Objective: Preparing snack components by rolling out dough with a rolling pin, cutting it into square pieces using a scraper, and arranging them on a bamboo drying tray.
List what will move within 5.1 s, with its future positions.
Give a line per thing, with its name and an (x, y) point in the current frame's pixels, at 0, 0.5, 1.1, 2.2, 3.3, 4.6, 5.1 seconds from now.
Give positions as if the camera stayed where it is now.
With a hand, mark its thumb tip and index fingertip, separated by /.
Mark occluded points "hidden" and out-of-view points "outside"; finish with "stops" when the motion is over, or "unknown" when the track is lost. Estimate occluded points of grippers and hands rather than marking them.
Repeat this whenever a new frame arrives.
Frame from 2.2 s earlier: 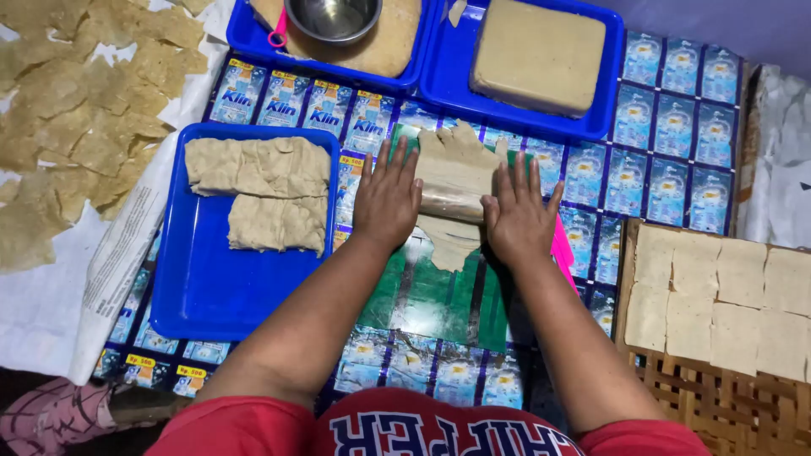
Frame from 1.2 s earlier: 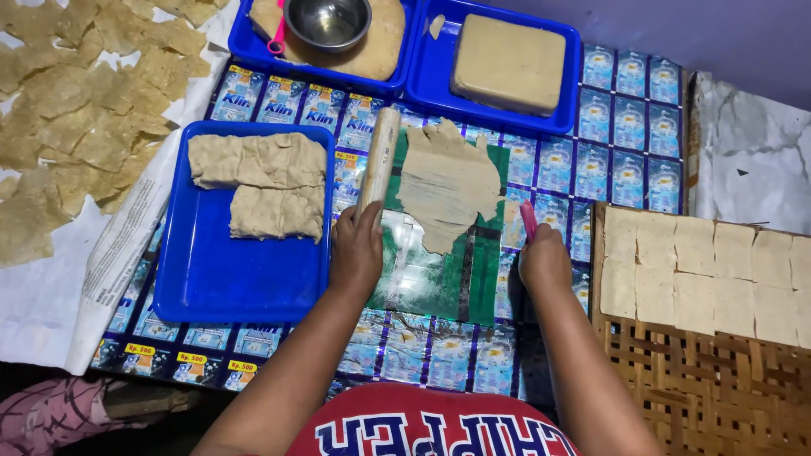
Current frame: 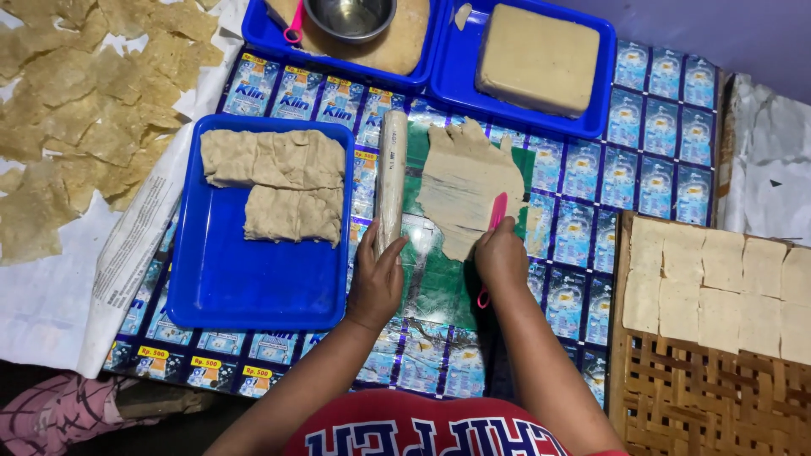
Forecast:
pink plastic scraper: (495, 228) (500, 195) (430, 262) (431, 232) (531, 220) (469, 226) (509, 271)
right hand: (492, 231)/(501, 232) (497, 203)/(506, 205) (429, 272)/(440, 267) (434, 247)/(444, 245) (536, 232)/(541, 228) (472, 226)/(474, 224) (502, 266)/(513, 274)

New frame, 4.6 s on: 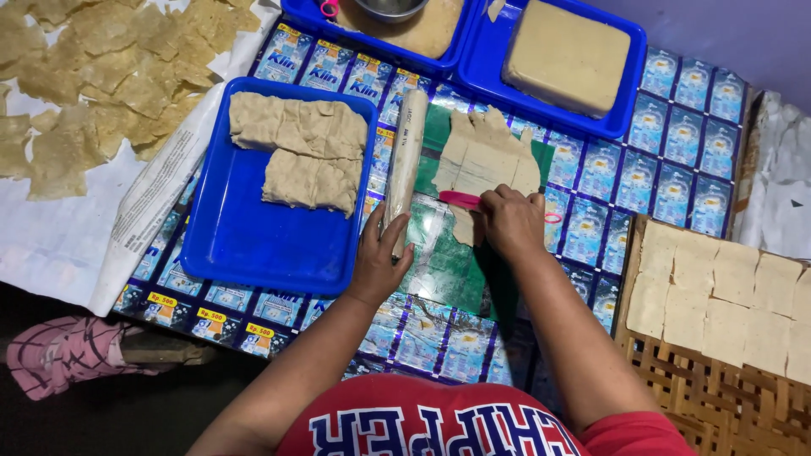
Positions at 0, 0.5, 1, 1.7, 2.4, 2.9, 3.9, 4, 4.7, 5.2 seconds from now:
pink plastic scraper: (482, 204) (516, 248) (519, 120) (551, 240) (562, 139) (567, 204) (539, 186) (535, 184) (518, 165) (553, 223)
right hand: (482, 210)/(484, 210) (508, 251)/(518, 261) (532, 137)/(525, 123) (551, 245)/(539, 232) (568, 133)/(570, 148) (578, 215)/(573, 211) (547, 193)/(547, 192) (544, 190)/(543, 189) (520, 171)/(524, 169) (556, 225)/(559, 224)

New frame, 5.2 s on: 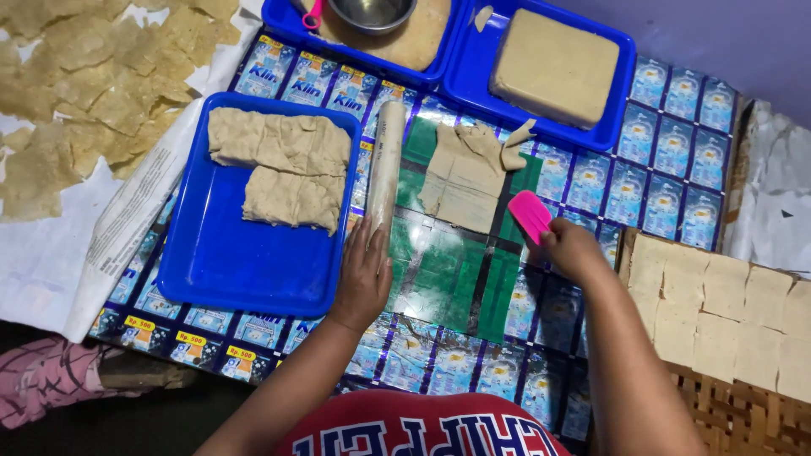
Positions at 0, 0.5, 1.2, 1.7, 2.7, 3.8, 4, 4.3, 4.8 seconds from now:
pink plastic scraper: (542, 232) (505, 241) (499, 231) (519, 263) (556, 247) stops
cut dough square: (466, 209) (466, 209) (478, 207) (484, 192) (727, 394) outside outside outside outside
left hand: (390, 256)/(388, 228) (459, 225)/(468, 205) (481, 187)/(472, 197) (481, 200)/(486, 194) (720, 358)/(720, 350) outside outside outside outside
right hand: (546, 236)/(548, 234) (488, 245)/(486, 256) (499, 258)/(510, 242) (516, 286)/(524, 272) outside/(770, 413) outside outside outside outside

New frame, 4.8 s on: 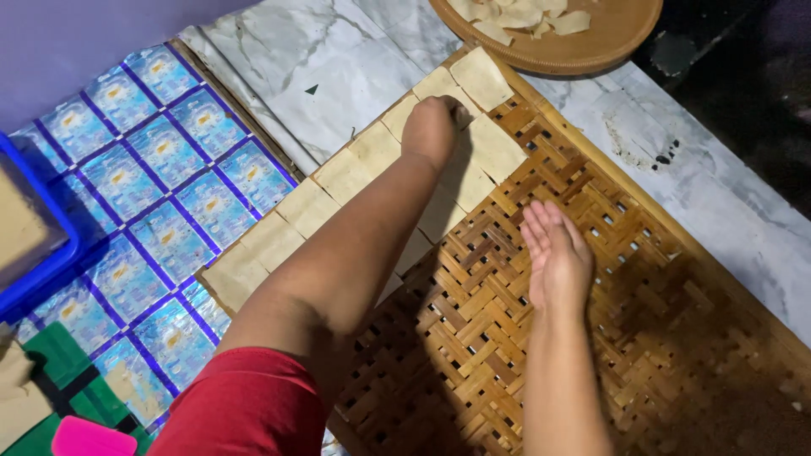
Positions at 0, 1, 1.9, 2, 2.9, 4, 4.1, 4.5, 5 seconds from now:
pink plastic scraper: (99, 441) (147, 443) outside (50, 446) (24, 433) outside outside outside (75, 357)
rolled sheet of dough: (15, 386) (15, 386) (44, 367) (47, 366) (25, 383) (35, 396) (22, 404) (26, 395) (68, 373)
left hand: (463, 115)/(462, 118) outside outside outside outside outside outside outside outside
right hand: (559, 220)/(551, 203) (188, 447)/(166, 434) outside/(40, 451) (71, 441)/(71, 429) (87, 429)/(53, 417) outside outside outside/(12, 441) (104, 345)/(97, 347)

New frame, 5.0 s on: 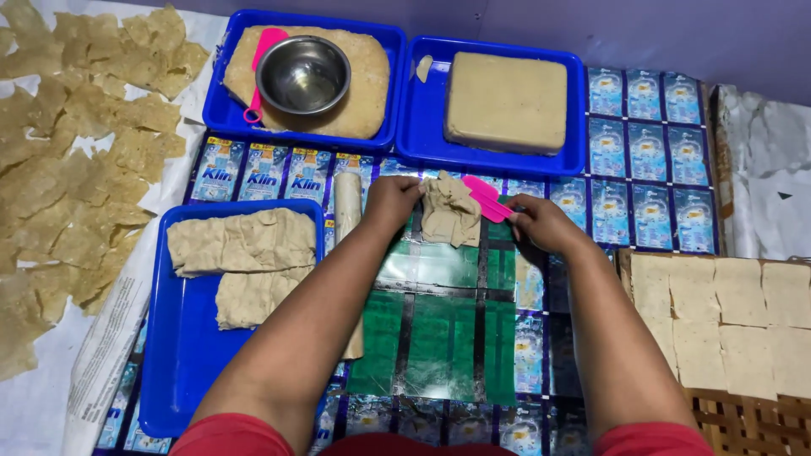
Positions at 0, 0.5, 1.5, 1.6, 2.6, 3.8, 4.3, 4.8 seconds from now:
plastic-wrapped rolling pin: (350, 260) (350, 260) (350, 260) (350, 260) (428, 297) (449, 224) (449, 223) (445, 240)
pink plastic scraper: (504, 212) (491, 219) (461, 225) (460, 217) (560, 263) stops
rolled sheet of dough: (451, 209) (444, 217) (464, 213) (450, 216) (457, 232) (449, 216) (446, 213) (445, 226)
left hand: (424, 192)/(421, 184) (424, 220)/(427, 203) (426, 229)/(446, 193) (399, 239)/(432, 192) (415, 317)/(430, 275) (419, 194)/(407, 198) (407, 184)/(404, 147) (413, 206)/(407, 177)
right hand: (515, 219)/(504, 214) (520, 235)/(507, 225) (468, 244)/(449, 221) (481, 236)/(460, 224) (481, 282)/(471, 257) (486, 210)/(501, 214) (486, 194)/(491, 154) (482, 212)/(484, 179)

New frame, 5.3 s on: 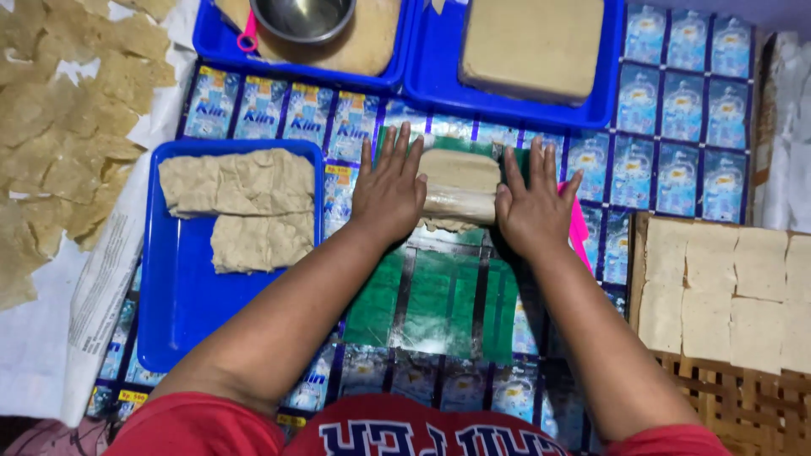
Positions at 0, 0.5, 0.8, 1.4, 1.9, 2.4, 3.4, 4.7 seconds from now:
plastic-wrapped rolling pin: (456, 204) (452, 219) (451, 243) (439, 272) (442, 222) (444, 222) (444, 298) (443, 252)
rolled sheet of dough: (457, 184) (453, 193) (455, 207) (448, 230) (443, 239) (442, 239) (454, 254) (450, 232)
left hand: (422, 176)/(420, 139) (402, 160)/(395, 111) (404, 193)/(403, 149) (405, 267)/(397, 229) (411, 158)/(399, 122) (411, 163)/(395, 118) (406, 304)/(389, 266) (414, 233)/(403, 194)
right hand: (501, 188)/(508, 151) (496, 164)/(522, 125) (496, 200)/(512, 161) (485, 267)/(506, 229) (492, 159)/(519, 119) (485, 168)/(513, 127) (475, 310)/(506, 271) (476, 246)/(491, 207)

